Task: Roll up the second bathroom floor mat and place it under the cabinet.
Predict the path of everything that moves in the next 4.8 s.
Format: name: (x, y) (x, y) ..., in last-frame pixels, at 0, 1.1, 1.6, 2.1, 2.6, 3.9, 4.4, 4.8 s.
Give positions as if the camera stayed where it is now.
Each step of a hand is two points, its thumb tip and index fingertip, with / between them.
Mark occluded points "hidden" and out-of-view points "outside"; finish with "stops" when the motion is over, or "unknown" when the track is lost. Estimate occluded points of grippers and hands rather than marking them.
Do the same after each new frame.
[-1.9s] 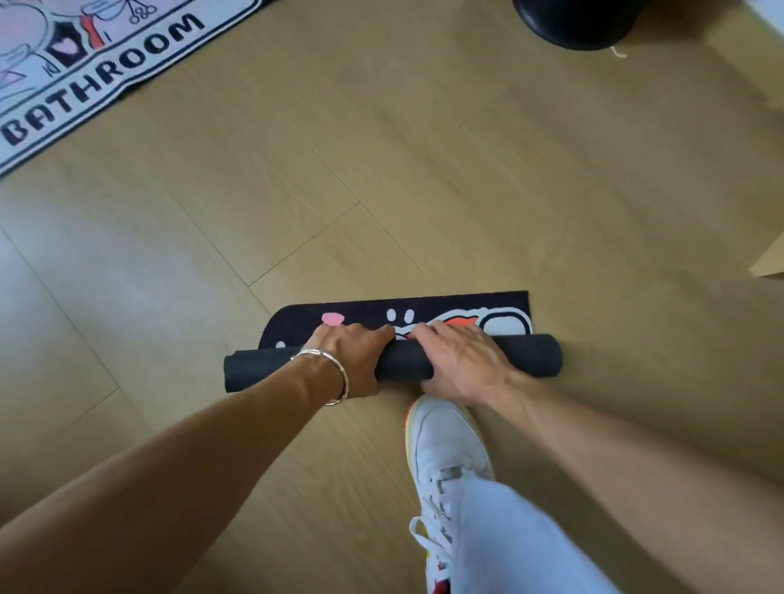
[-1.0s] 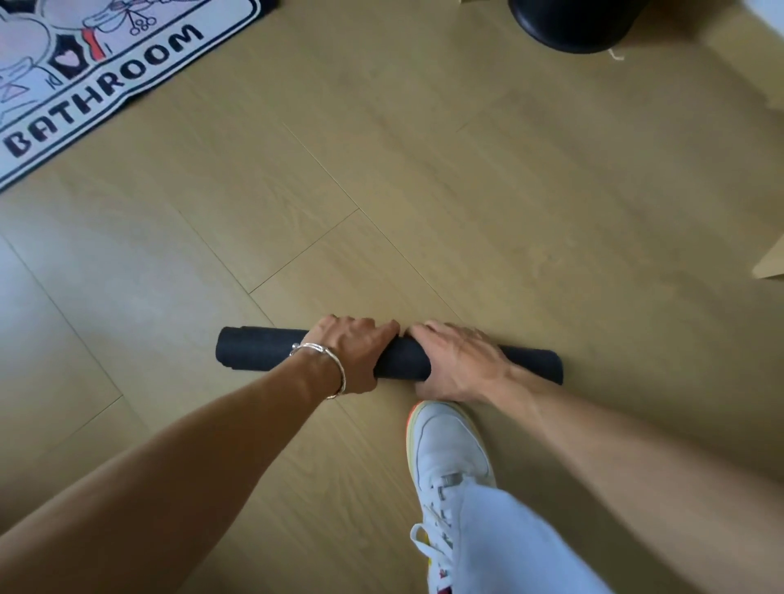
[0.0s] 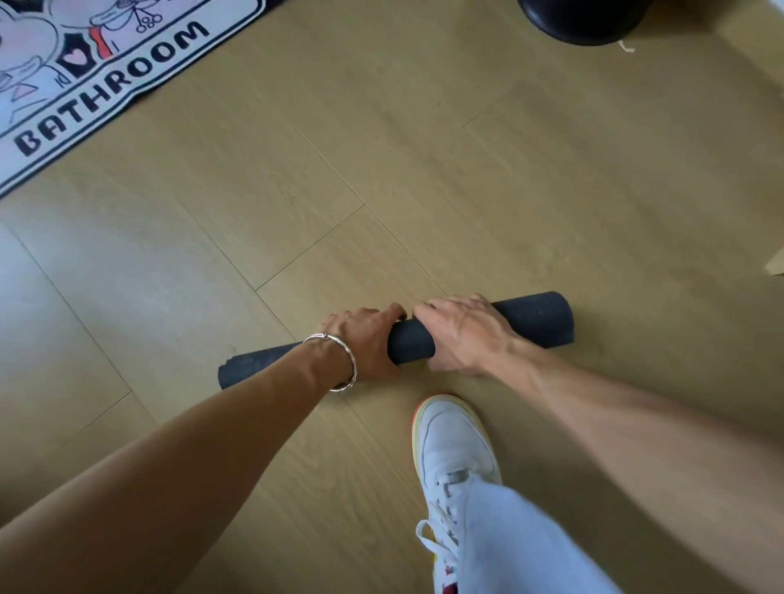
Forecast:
black-backed cartoon bathroom mat: (402, 342) outside hidden hidden hidden hidden hidden hidden
left hand: (401, 358)/(402, 312) outside unknown
right hand: (430, 346)/(422, 321) outside unknown

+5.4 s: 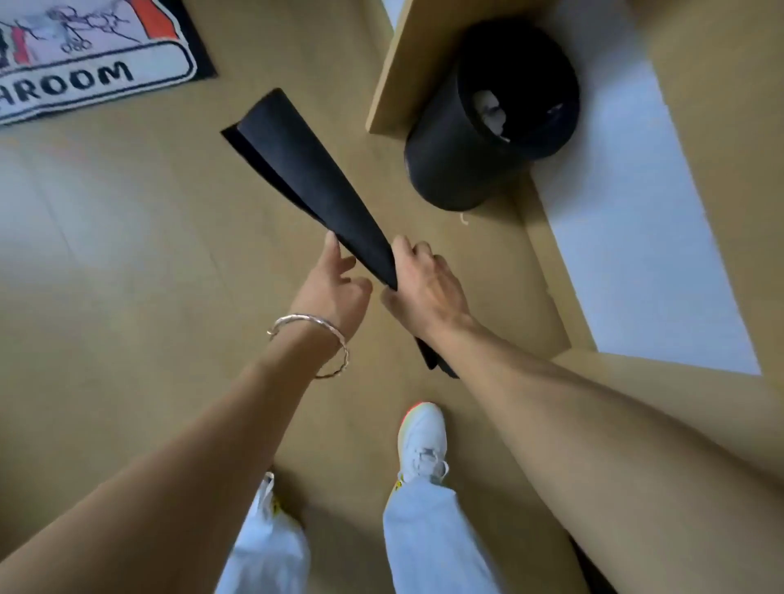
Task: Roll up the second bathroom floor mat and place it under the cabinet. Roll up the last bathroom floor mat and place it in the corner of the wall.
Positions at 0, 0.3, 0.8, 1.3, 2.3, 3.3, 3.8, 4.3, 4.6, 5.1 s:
black-backed cartoon bathroom mat: (355, 229) (430, 271) (500, 280) (523, 274) (534, 288) stops
left hand: (359, 277)/(339, 219) (440, 314)/(434, 278) (483, 323)/(485, 291) (479, 327)/(485, 297) (304, 278)/(306, 233) unknown
right hand: (392, 283)/(396, 252) (446, 306)/(449, 284) (512, 307)/(518, 291) (536, 300)/(543, 284) (274, 307)/(285, 294) unknown

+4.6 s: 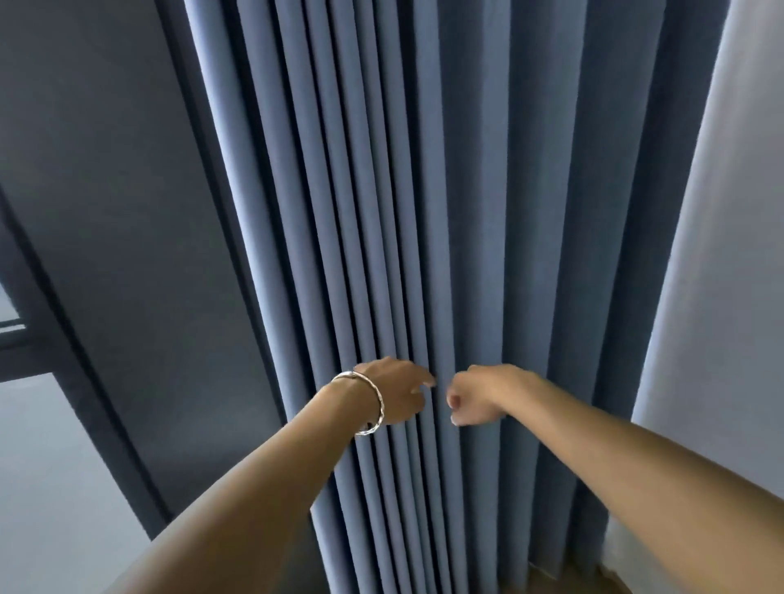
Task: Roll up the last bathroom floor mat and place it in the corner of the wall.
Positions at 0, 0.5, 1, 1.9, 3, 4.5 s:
left hand: (418, 387)/(437, 377) (463, 342)/(479, 334) (511, 363)/(529, 361) outside outside outside
right hand: (461, 412)/(476, 416) (514, 374)/(523, 384) (572, 420)/(583, 408) outside outside outside

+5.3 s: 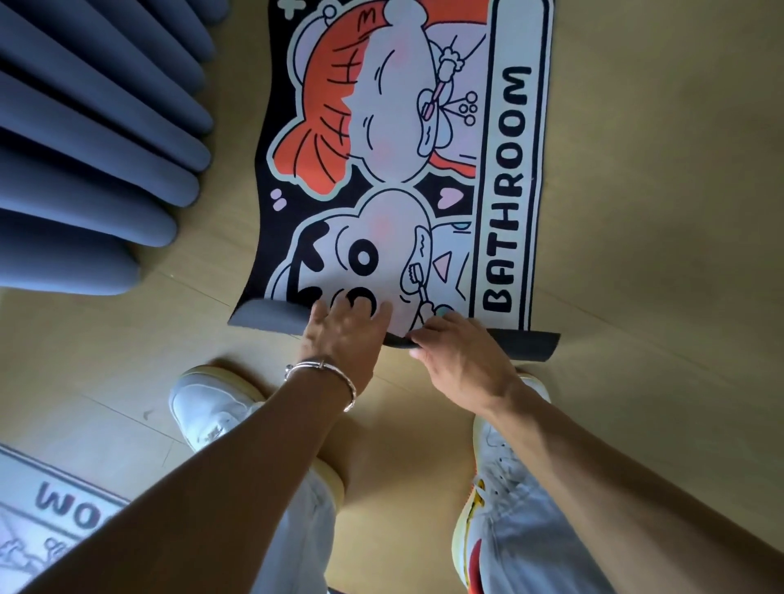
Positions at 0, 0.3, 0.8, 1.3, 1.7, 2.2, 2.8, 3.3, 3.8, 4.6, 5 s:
cartoon boy and girl bathroom mat: (404, 184) (404, 186) (403, 199) (400, 216) (403, 226) (401, 221) (403, 227) (406, 222) (412, 224) (406, 238) (397, 242)
left hand: (365, 333)/(383, 299) (371, 325)/(376, 319) (356, 361)/(371, 337) (373, 367)/(368, 363) (371, 373)/(370, 370) (370, 367)/(376, 361) (369, 365)/(379, 359) (364, 355)/(375, 343) (373, 352)/(384, 338) (371, 368)/(384, 353) (365, 372)/(382, 354)
right hand: (410, 345)/(403, 336) (412, 339)/(411, 330) (426, 358)/(424, 355) (418, 371)/(413, 360) (420, 377)/(413, 372) (413, 370)/(412, 363) (406, 374)/(402, 365) (408, 361)/(407, 350) (422, 359)/(417, 352) (430, 370)/(425, 357) (427, 371)/(421, 350)

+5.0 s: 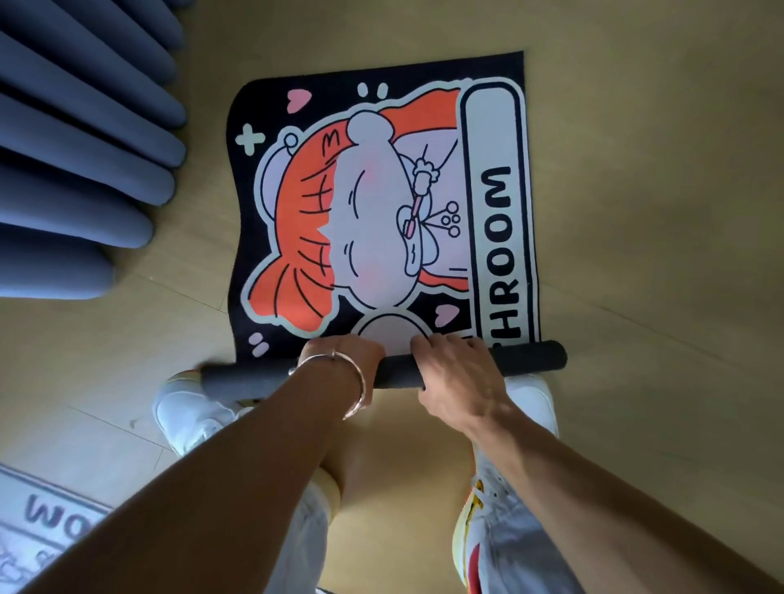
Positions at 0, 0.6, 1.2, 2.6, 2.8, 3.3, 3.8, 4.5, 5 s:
cartoon boy and girl bathroom mat: (382, 235) (391, 247) (386, 250) (467, 260) (467, 265) (494, 269) (540, 254) (553, 252) (427, 225)
left hand: (355, 373)/(373, 353) (362, 378)/(377, 354) (362, 361)/(372, 341) (357, 356)/(370, 333) (369, 365)/(380, 343) (365, 371)/(383, 341) (405, 360)/(441, 312) (418, 334)/(436, 297) (312, 322)/(321, 288)
right hand: (419, 370)/(413, 348) (417, 374)/(409, 358) (417, 365)/(412, 350) (439, 353)/(429, 327) (412, 375)/(415, 342) (434, 395)/(426, 363) (483, 383)/(479, 354) (498, 360)/(496, 333) (448, 323)/(439, 298)

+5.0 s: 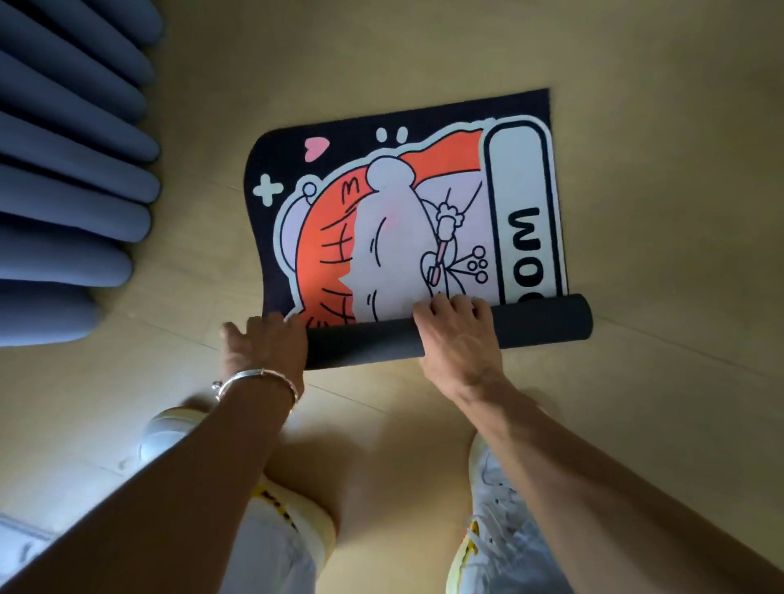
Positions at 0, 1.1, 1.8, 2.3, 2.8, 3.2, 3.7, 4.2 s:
cartoon boy and girl bathroom mat: (407, 242) (383, 281) (379, 298) (389, 312) (394, 310) (396, 317) (405, 323) (400, 328)
left hand: (293, 352)/(301, 315) (357, 378)/(373, 334) (371, 385)/(381, 331) (347, 366)/(365, 333) (351, 359)/(373, 306) (353, 364)/(374, 310) (364, 359)/(387, 284) (357, 354)/(389, 275)
right hand: (436, 343)/(425, 317) (425, 391)/(400, 340) (401, 363)/(391, 325) (425, 392)/(409, 345) (423, 352)/(408, 310) (426, 358)/(409, 307) (428, 351)/(419, 304) (419, 349)/(414, 305)

